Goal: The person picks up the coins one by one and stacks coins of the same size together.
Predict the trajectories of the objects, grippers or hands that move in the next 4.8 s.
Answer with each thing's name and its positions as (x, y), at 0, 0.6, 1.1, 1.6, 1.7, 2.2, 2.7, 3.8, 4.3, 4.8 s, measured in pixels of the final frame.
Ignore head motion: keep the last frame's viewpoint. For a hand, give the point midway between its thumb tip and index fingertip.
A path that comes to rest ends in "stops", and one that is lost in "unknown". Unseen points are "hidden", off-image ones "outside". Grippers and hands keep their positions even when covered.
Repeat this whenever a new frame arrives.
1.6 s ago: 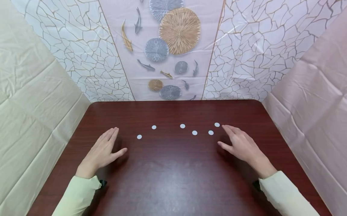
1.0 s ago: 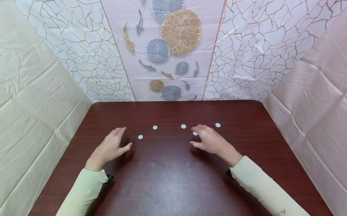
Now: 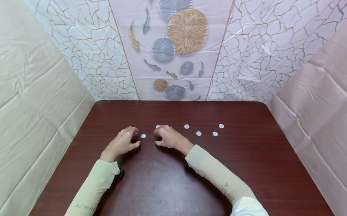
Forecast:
small silver coin: (144, 136) (144, 136) (144, 136) (144, 137) (143, 136) (144, 138) (146, 140) (155, 150) (158, 152) (158, 152)
left hand: (143, 136) (145, 136) (146, 137) (146, 137) (146, 137) (147, 138) (149, 141) (157, 150) (160, 152) (159, 152)
right hand: (159, 138) (151, 136) (150, 137) (149, 138) (149, 138) (150, 138) (152, 141) (161, 151) (163, 151) (164, 133)

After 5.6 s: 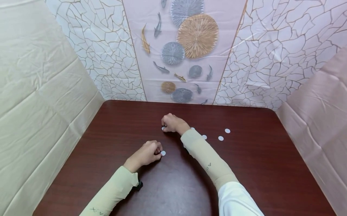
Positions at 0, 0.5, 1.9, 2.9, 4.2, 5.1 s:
small silver coin: (164, 128) hidden (166, 133) (165, 150) (164, 153) (164, 154)
right hand: (167, 128) (167, 129) (170, 134) (170, 150) (169, 154) (169, 154)

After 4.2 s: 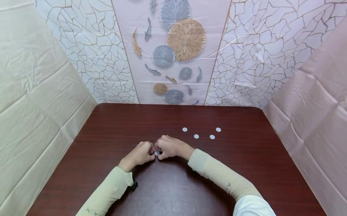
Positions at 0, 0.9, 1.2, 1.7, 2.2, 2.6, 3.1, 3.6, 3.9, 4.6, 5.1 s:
right hand: (162, 153) (162, 153) (162, 153) (162, 153) (162, 153) (162, 153) (169, 150) (182, 144) (190, 140) (199, 136) (200, 136)

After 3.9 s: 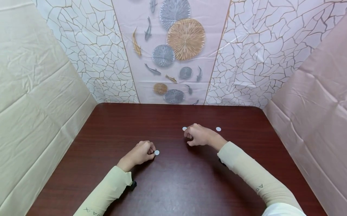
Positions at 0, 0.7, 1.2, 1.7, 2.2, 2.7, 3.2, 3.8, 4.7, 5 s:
medium silver coin: (196, 136) (196, 136) (196, 136) (196, 135) (196, 135) (197, 136) (199, 142) (201, 148) (201, 153) (200, 153)
right hand: (190, 139) (199, 135) (200, 136) (200, 136) (201, 137) (201, 137) (203, 142) (204, 148) (204, 153) (204, 153)

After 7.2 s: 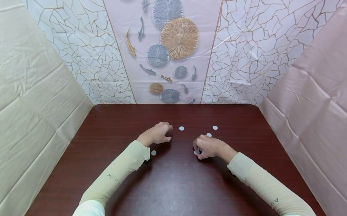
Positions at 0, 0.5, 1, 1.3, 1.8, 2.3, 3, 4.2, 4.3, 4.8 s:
medium silver coin: (182, 128) (182, 128) (182, 128) (182, 128) (182, 128) (182, 128) (183, 129) (185, 133) (185, 134) (186, 141)
left hand: (176, 133) (179, 128) (182, 128) (184, 128) (186, 129) (185, 129) (185, 129) (188, 133) (187, 135) (188, 141)

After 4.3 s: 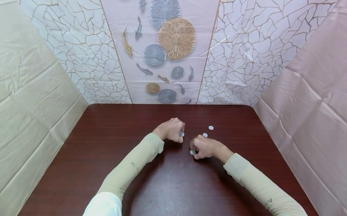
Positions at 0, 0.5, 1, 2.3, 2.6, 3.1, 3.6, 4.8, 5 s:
medium silver coin: (182, 134) (183, 141) (184, 146) (190, 151) stops
left hand: (184, 135) (185, 141) (186, 147) (191, 153) stops

